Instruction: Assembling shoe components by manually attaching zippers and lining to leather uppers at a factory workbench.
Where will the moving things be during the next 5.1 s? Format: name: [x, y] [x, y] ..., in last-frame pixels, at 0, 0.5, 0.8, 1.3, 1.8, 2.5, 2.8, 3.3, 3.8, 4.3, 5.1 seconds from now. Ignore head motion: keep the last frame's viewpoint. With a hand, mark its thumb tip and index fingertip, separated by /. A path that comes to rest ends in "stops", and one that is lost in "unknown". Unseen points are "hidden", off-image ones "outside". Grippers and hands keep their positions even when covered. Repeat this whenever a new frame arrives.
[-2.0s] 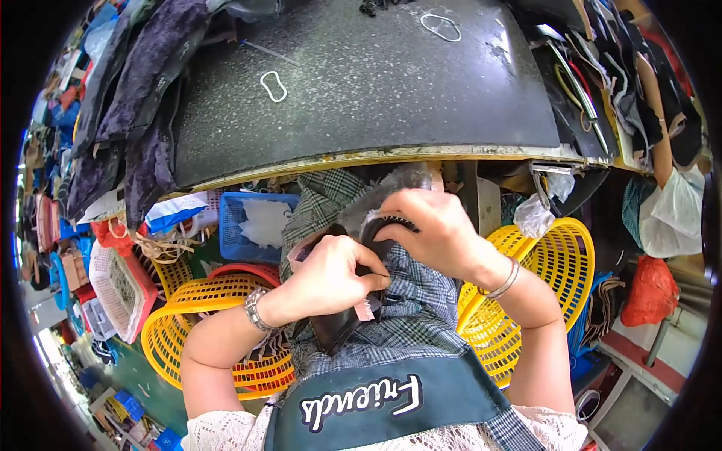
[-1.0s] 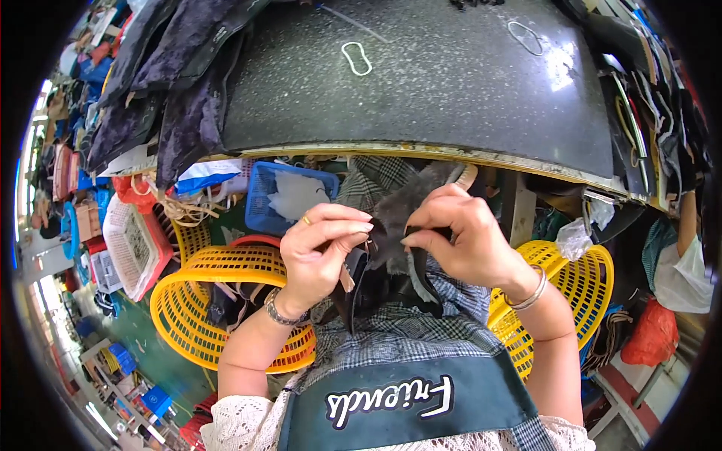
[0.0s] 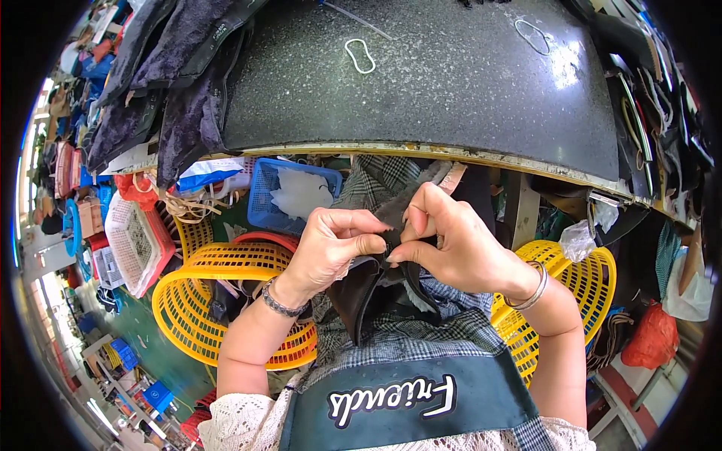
black fur-lined boot upper: [386, 265] [390, 258] [363, 237] [257, 248] [312, 241] [323, 209] [309, 231] [411, 278] [407, 300] [392, 294] [394, 293]
left hand: [380, 243]/[386, 231] [382, 221]/[391, 219] [335, 179]/[341, 176] [340, 302]/[262, 165] [406, 239]/[397, 164] [379, 226]/[375, 181] [382, 282]/[379, 216] [398, 241]/[400, 235] [392, 256]/[399, 249] [390, 254]/[393, 254] [385, 245]/[390, 252]
right hand: [398, 253]/[424, 227] [410, 260]/[396, 234] [406, 338]/[392, 331] [482, 299]/[471, 247] [445, 186]/[454, 150] [417, 195]/[443, 114] [470, 250]/[444, 217] [443, 355]/[430, 342] [420, 280]/[411, 269] [407, 275]/[408, 274] [413, 279]/[412, 274]

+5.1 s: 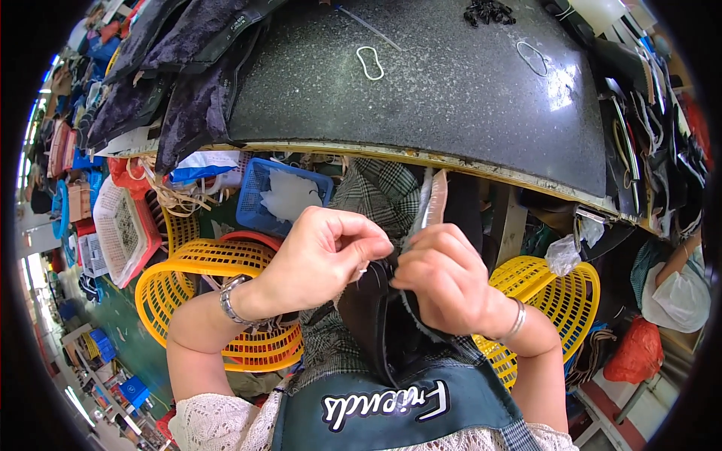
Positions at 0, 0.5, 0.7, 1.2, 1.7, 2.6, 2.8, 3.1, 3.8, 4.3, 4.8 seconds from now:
black fur-lined boot upper: [386, 293] [372, 239] [328, 191] [353, 200] [411, 184] [595, 3] [597, 21] [602, 33] stops
black fur-lined boot upper: [201, 29] [201, 29] [201, 29] [201, 29] [201, 29] [201, 29] [201, 29] outside [355, 242] [389, 255] [370, 249]
left hand: [381, 244]/[385, 251] [390, 295]/[410, 311] [385, 262]/[376, 201] [403, 246]/[398, 183] [370, 257]/[393, 174] [348, 88]/[364, 59] [200, 77]/[180, 20] [203, 75]/[210, 19] [289, 296]/[289, 297] [387, 227]/[377, 197] [317, 255]/[334, 217]
right hand: [406, 279]/[407, 273] [457, 359]/[449, 330] [422, 241]/[435, 240] [444, 175]/[489, 90] [488, 254]/[474, 188] outside outside outside [440, 300]/[414, 283] [390, 228]/[380, 199] [360, 236]/[362, 210]

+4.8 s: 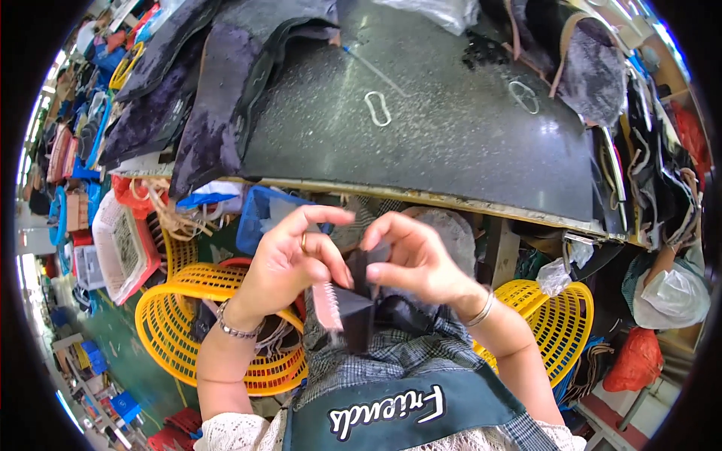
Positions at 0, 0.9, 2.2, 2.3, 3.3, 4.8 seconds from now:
black fur-lined boot upper: [378, 282] [411, 259] [392, 290] [392, 290] [409, 286] [412, 285]
left hand: [333, 288]/[345, 255] [366, 261]/[377, 253] [388, 266]/[367, 214] [388, 266]/[367, 213] [362, 266]/[368, 249] [396, 291]/[402, 284]
right hand: [367, 271]/[369, 247] [500, 87]/[512, 93] [405, 236]/[404, 225] [404, 240]/[402, 229] [419, 301]/[413, 276] [422, 251]/[420, 233]

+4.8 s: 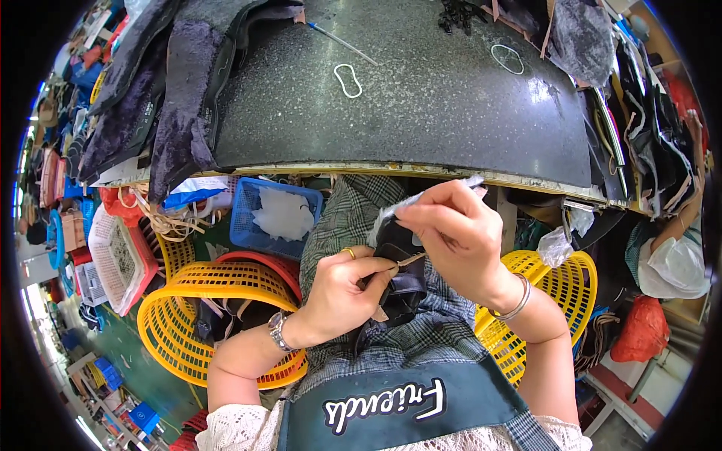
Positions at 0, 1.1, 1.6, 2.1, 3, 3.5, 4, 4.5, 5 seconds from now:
black fur-lined boot upper: [400, 265] [388, 278] [389, 274] [390, 276] [390, 275] [380, 248] [413, 255] [422, 262] [438, 298]
left hand: [387, 271]/[394, 264] [356, 226]/[360, 219] [362, 229]/[366, 221] [364, 233]/[368, 226] [359, 232]/[364, 221] [310, 183]/[314, 183] [338, 190]/[334, 189] [372, 206]/[372, 208] [467, 291]/[467, 285]
right hand: [411, 227]/[406, 208] [389, 227]/[391, 200] [389, 226]/[385, 182] [388, 224]/[390, 185] [392, 233]/[386, 203] [379, 317]/[367, 309] [393, 273]/[386, 259] [399, 241]/[392, 220] [549, 179]/[533, 175]

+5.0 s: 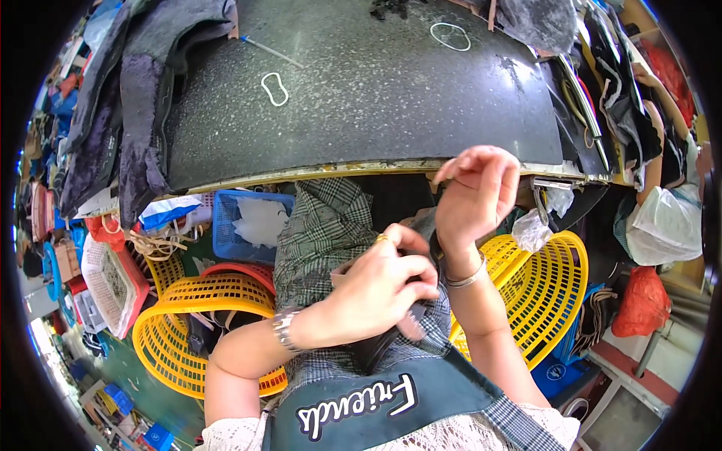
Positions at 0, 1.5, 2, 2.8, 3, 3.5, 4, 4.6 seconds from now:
black fur-lined boot upper: [395, 299] [356, 264] [361, 277] [360, 280] [358, 281] [353, 278] [348, 295] [355, 291]
left hand: [425, 289]/[425, 283] [339, 274]/[335, 274] [354, 294]/[350, 292] [356, 300]/[348, 296] [356, 300]/[350, 296] [339, 284]/[332, 282] [298, 261]/[296, 257] [310, 263]/[307, 255]
right hand: [503, 160]/[485, 158] [386, 253]/[374, 243] [358, 235]/[347, 227] [349, 236]/[349, 218] [360, 228]/[355, 218] [343, 240]/[340, 239] [332, 276]/[331, 255] [334, 270]/[343, 260]

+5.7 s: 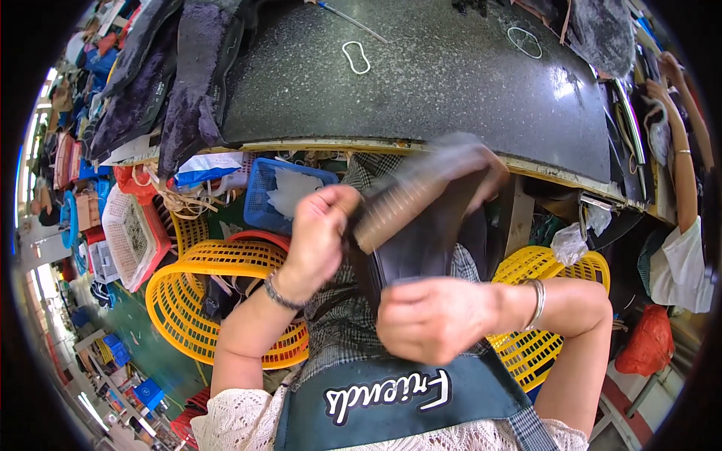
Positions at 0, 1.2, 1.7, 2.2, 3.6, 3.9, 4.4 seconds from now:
black fur-lined boot upper: [412, 231] [360, 193] [343, 206] [528, 96] [613, 26] stops
black fur-lined boot upper: [203, 56] [203, 56] [203, 56] [203, 56] [396, 231] [446, 254] [417, 238]
small black zipper slider: hidden [439, 171] [416, 162] hidden hidden hidden hidden
left hand: [351, 195]/[359, 196] [424, 235]/[403, 171] [393, 241]/[361, 169] [415, 243]/[429, 167] [346, 250]/[364, 254] [420, 256]/[429, 193] [372, 279]/[369, 265]
right hand: [413, 339]/[403, 332] [468, 202]/[465, 181] [421, 199]/[472, 112] [646, 236]/[618, 145] [430, 285]/[421, 271] [493, 215]/[438, 180] [434, 182]/[416, 184]

